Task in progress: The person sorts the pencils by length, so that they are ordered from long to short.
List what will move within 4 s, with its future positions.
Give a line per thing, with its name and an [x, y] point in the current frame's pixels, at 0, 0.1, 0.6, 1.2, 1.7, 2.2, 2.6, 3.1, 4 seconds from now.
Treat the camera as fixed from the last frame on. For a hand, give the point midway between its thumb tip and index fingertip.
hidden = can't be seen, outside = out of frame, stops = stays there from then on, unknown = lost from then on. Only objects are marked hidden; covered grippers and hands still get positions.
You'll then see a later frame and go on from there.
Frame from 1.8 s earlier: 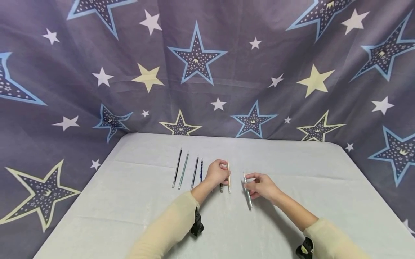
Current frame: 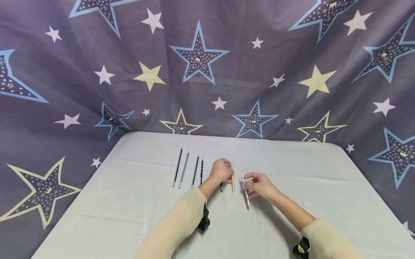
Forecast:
silver-gray pencil: [245, 190] [245, 191] [246, 190] [245, 184] [246, 178] [244, 176] stops
right hand: [238, 181] [238, 181] [239, 180] [239, 174] [240, 169] [238, 167] stops

